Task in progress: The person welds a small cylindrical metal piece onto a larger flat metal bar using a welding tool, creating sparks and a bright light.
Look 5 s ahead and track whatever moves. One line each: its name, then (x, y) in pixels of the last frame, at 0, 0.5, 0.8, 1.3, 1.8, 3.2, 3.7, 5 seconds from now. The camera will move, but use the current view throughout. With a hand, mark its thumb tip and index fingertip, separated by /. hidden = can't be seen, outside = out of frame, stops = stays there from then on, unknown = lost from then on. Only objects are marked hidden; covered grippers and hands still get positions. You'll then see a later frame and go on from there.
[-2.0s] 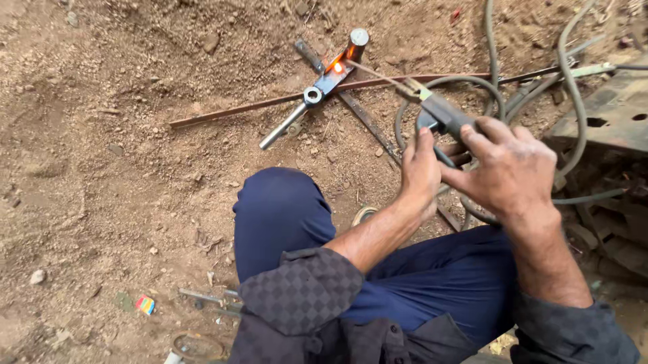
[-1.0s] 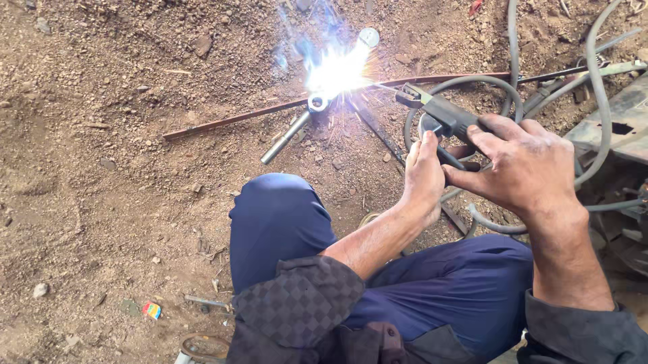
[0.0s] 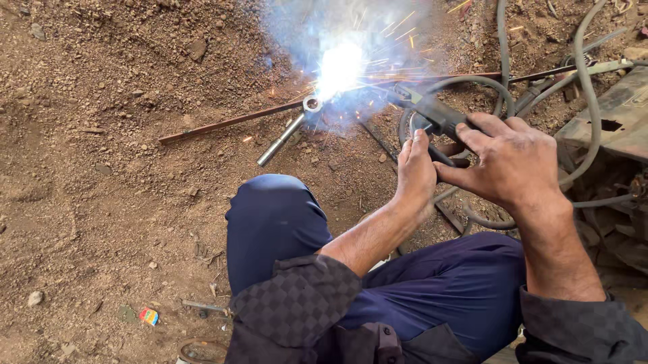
right hand: (440, 168)/(463, 127) (437, 170)/(459, 128) (435, 167)/(458, 127) (433, 167)/(456, 131) (427, 172)/(453, 131) stops

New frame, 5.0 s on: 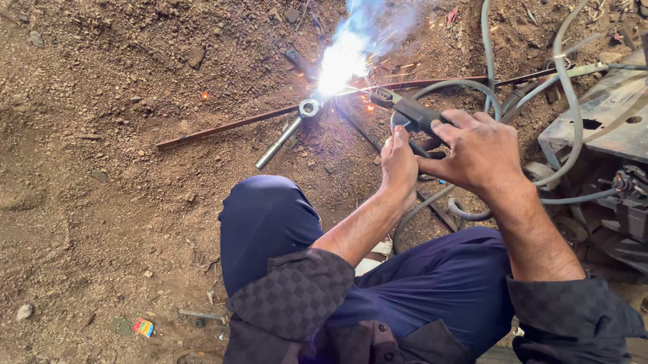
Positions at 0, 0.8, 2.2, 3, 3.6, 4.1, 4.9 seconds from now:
left hand: (398, 129)/(413, 130) (392, 128)/(406, 128) (391, 130)/(407, 132) (386, 130)/(405, 131) (386, 131)/(403, 132) stops
right hand: (417, 165)/(438, 126) (413, 163)/(432, 124) (410, 164)/(428, 127) (408, 162)/(423, 126) (409, 165)/(422, 128) (408, 164)/(423, 133) (403, 164)/(418, 130)

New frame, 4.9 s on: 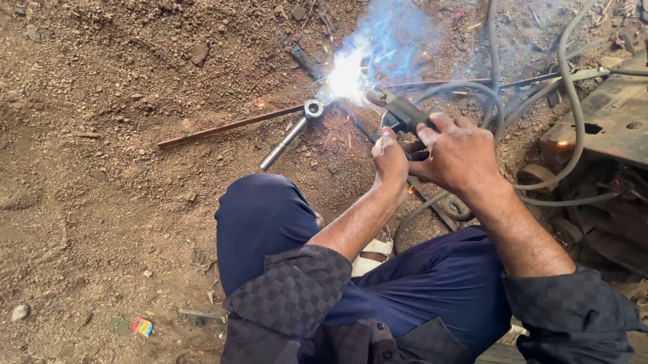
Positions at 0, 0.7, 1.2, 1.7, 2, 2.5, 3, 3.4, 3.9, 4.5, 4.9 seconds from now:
left hand: (385, 130)/(402, 130) (385, 129)/(403, 132) (389, 129)/(404, 130) (401, 129)/(408, 133) (401, 131)/(412, 135) (401, 130)/(411, 134) (397, 131)/(409, 138) (394, 133)/(406, 138) (394, 133)/(405, 138) (386, 134)/(400, 133) (383, 136)/(397, 137)
right hand: (406, 163)/(421, 130) (408, 166)/(425, 131) (411, 165)/(425, 129) (419, 159)/(428, 119) (421, 158)/(432, 119) (420, 157)/(431, 119) (416, 158)/(426, 120) (414, 160)/(424, 122) (411, 159)/(423, 123) (405, 159)/(416, 125) (402, 161)/(413, 128)

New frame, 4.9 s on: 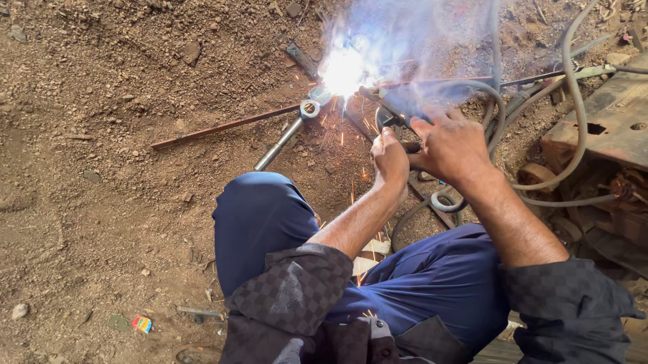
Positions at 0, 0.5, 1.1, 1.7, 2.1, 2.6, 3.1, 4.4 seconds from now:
black welding electrode holder: (404, 109) (408, 107) (402, 116) (399, 123) (398, 126) (396, 125) (398, 125) (434, 92)
left hand: (385, 132)/(399, 133) (391, 125)/(403, 133) (379, 132)/(396, 136) (375, 138)/(387, 145) (373, 136)/(383, 142) (370, 136)/(378, 140) (371, 135)/(379, 140) (460, 152)/(433, 116)
right hand: (404, 158)/(416, 124) (404, 155)/(423, 103) (425, 156)/(422, 115) (415, 162)/(410, 121) (411, 161)/(408, 122) (406, 162)/(404, 122) (406, 161)/(405, 122) (453, 110)/(450, 80)

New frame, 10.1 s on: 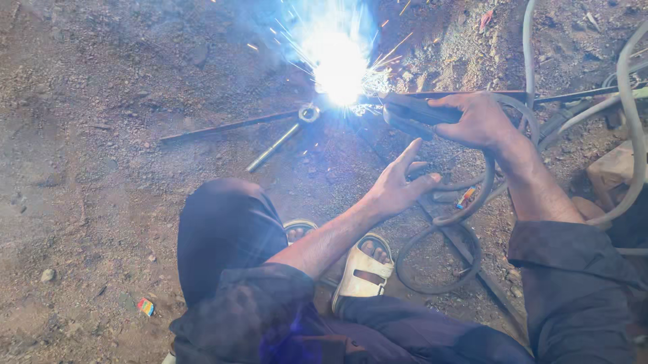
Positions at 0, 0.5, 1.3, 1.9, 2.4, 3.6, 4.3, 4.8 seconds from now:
left hand: (437, 178)/(415, 139) (436, 177)/(415, 139) (434, 177)/(404, 142) (433, 174)/(402, 140) (432, 175)/(400, 142) (432, 177)/(400, 146) (433, 176)/(411, 146) (432, 175)/(398, 144)
right hand: (439, 128)/(433, 100) (437, 134)/(434, 103) (434, 135)/(427, 108) (431, 135)/(426, 107) stops

